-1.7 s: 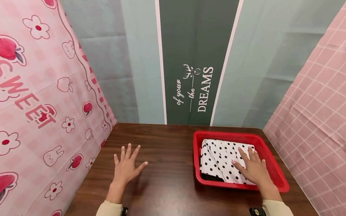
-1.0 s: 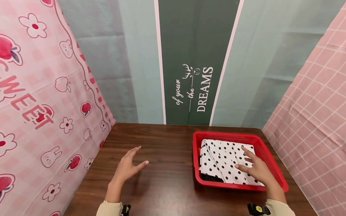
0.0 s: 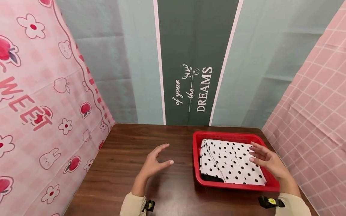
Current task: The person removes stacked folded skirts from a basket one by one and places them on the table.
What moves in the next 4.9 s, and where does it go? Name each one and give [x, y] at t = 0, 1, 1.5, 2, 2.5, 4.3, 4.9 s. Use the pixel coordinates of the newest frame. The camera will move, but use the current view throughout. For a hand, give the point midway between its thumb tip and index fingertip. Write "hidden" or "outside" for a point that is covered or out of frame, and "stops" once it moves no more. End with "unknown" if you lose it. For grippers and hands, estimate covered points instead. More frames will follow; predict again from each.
left hand: [174, 155] [204, 150] [216, 153] [218, 156] [219, 155] [220, 157] [220, 159]

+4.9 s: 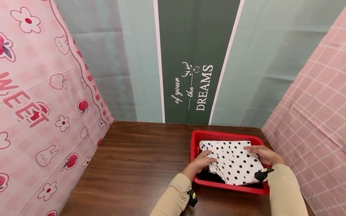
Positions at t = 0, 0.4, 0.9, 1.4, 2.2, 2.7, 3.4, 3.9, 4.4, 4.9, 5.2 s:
white polka-dot folded skirt: [231, 161] [231, 158] [232, 160] [231, 159] [230, 159] [228, 161] [221, 160] [205, 156] [197, 151] [183, 146] [176, 143]
left hand: [219, 158] [220, 156] [219, 156] [216, 154] [209, 155] [207, 155] [202, 151] [188, 145] [180, 143] [166, 141] [160, 137]
right hand: [249, 152] [249, 147] [249, 156] [252, 154] [253, 152] [253, 155] [247, 153] [229, 151] [219, 147] [204, 141] [198, 136]

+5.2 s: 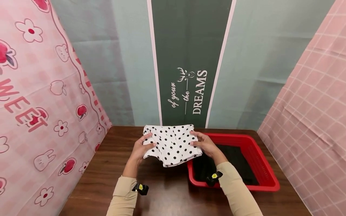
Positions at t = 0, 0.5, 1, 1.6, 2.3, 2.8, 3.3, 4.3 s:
white polka-dot folded skirt: [172, 145] [162, 143] [159, 141] [157, 140] [158, 144] [157, 145] stops
left hand: [157, 140] [148, 138] [144, 135] [143, 135] [145, 143] [142, 146] [137, 150] [143, 153]
right hand: [194, 138] [185, 138] [178, 137] [175, 136] [175, 145] [174, 147] [175, 146] [180, 153]

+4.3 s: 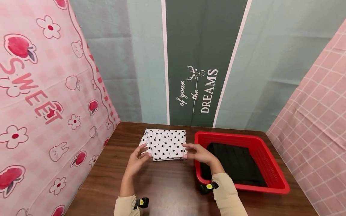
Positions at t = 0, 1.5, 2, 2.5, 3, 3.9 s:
left hand: [151, 151] [183, 155] [198, 155] [209, 153] [217, 150] [220, 151]
right hand: [187, 152] [221, 154] [235, 154] [247, 152] [253, 153] [258, 152]

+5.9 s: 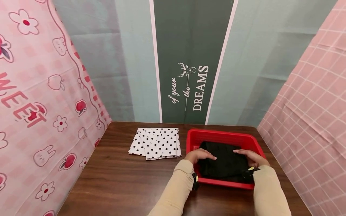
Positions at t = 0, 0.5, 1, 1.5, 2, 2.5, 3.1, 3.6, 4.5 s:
black folded skirt: [224, 161] [225, 160] [225, 158] [226, 151] [228, 149] [226, 150] [220, 156] [211, 160] [179, 160]
left hand: [219, 160] [218, 158] [219, 149] [215, 145] [215, 143] [212, 143] [205, 147] [194, 154] [161, 153]

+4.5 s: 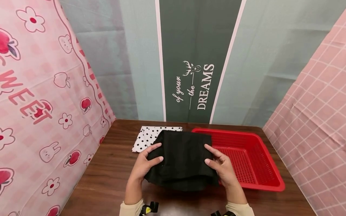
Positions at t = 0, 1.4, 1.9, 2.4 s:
black folded skirt: [183, 160] [156, 182] [154, 177] [153, 176]
left hand: [165, 153] [139, 173] [137, 169] [136, 171]
right hand: [209, 155] [176, 173] stops

